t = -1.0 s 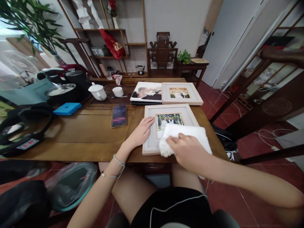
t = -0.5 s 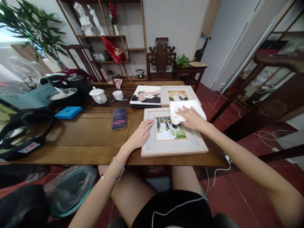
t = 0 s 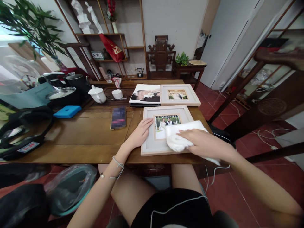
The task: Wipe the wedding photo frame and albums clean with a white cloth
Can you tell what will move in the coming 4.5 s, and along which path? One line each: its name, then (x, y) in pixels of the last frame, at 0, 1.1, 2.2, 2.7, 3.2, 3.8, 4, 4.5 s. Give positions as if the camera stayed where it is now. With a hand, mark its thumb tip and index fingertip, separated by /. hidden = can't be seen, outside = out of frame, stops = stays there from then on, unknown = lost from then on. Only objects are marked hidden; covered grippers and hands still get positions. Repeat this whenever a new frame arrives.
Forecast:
wooden frame with garden wedding photo: (169, 127) (168, 126) (151, 134) (122, 113) (174, 90) (178, 88) (178, 89) (178, 92)
left hand: (148, 129)/(156, 121) (150, 126)/(143, 116) (130, 129)/(124, 121) (84, 111)/(83, 104) unknown
right hand: (190, 142)/(175, 136) (209, 148)/(186, 144) (201, 146)/(192, 140) (209, 119)/(188, 111) (204, 100)/(201, 96) (198, 94)/(197, 95) (197, 95)/(196, 97) (198, 97)/(197, 99)

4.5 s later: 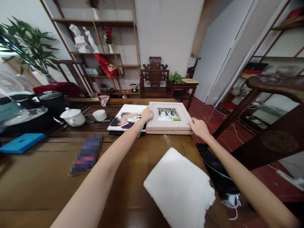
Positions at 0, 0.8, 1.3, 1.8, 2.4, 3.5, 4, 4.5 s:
white cloth: (180, 187) (180, 187) (180, 187) (180, 187) (180, 187) (180, 187) (183, 185) (188, 184)
white wedding album with couple portrait: (128, 118) (127, 118) (126, 118) (122, 118) (89, 125) (116, 192) (115, 187) (136, 204)
right hand: (190, 123)/(190, 124) (193, 122)/(194, 119) (203, 176)/(202, 159) (221, 201)/(220, 183) (212, 214)/(210, 190) (176, 172)/(172, 156) (189, 201)/(175, 184) unknown

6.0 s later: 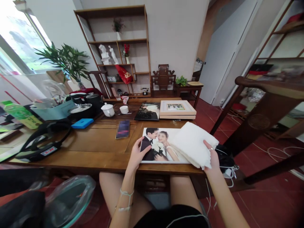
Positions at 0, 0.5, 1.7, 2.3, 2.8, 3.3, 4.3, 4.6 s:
white cloth: (193, 144) (192, 144) (184, 133) (182, 156) (180, 134) (180, 139) (183, 138) (158, 128)
left hand: (151, 146)/(145, 137) (151, 146)/(147, 138) (155, 150)/(155, 140) (156, 150)/(154, 139) (155, 149)/(153, 138) (148, 145)/(152, 137) stops
right hand: (201, 142)/(197, 137) (200, 142)/(196, 138) (184, 140)/(175, 129) (185, 173)/(169, 156) (170, 145)/(167, 132) (176, 149)/(169, 137) (172, 146)/(169, 135) (152, 134)/(149, 130)

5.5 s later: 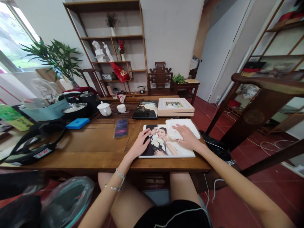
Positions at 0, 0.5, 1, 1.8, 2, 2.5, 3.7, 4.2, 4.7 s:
white cloth: (182, 130) (172, 138) (182, 136) (165, 153) (180, 141) (182, 135) (175, 133) (168, 149) (177, 128)
right hand: (179, 139)/(172, 128) (161, 152)/(158, 139) (174, 143)/(171, 131) (156, 172)/(151, 152) (174, 153)/(167, 139) (174, 147)/(167, 135) (170, 143)/(164, 131) (163, 168)/(153, 149) (167, 139)/(163, 126)

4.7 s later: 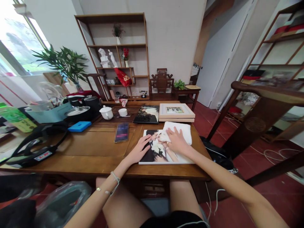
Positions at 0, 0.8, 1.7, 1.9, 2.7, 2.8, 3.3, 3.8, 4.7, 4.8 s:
white cloth: (178, 133) (170, 135) (157, 129) (155, 128) (180, 153) (176, 157) (176, 138) (171, 144) (181, 136) (183, 132)
right hand: (168, 144)/(164, 132) (161, 148)/(158, 134) (150, 133)/(151, 133) (149, 134)/(149, 133) (171, 169)/(164, 156) (169, 174)/(161, 157) (164, 144)/(164, 136) (166, 155)/(161, 143) (177, 145)/(169, 134) (176, 140)/(171, 129)

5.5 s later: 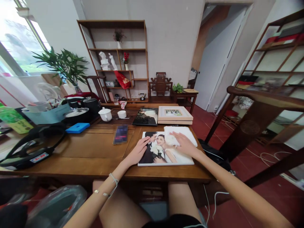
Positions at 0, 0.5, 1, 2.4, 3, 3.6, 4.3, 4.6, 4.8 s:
white cloth: (180, 137) (178, 157) (180, 135) (179, 147) (184, 148) (178, 134) (178, 137) (162, 150) (159, 167)
right hand: (175, 145)/(169, 135) (181, 172)/(165, 156) (168, 145)/(167, 135) (176, 159)/(167, 144) (180, 163)/(170, 146) (170, 141)/(169, 133) (165, 143)/(167, 133) (147, 167)/(148, 150) (144, 187)/(144, 163)

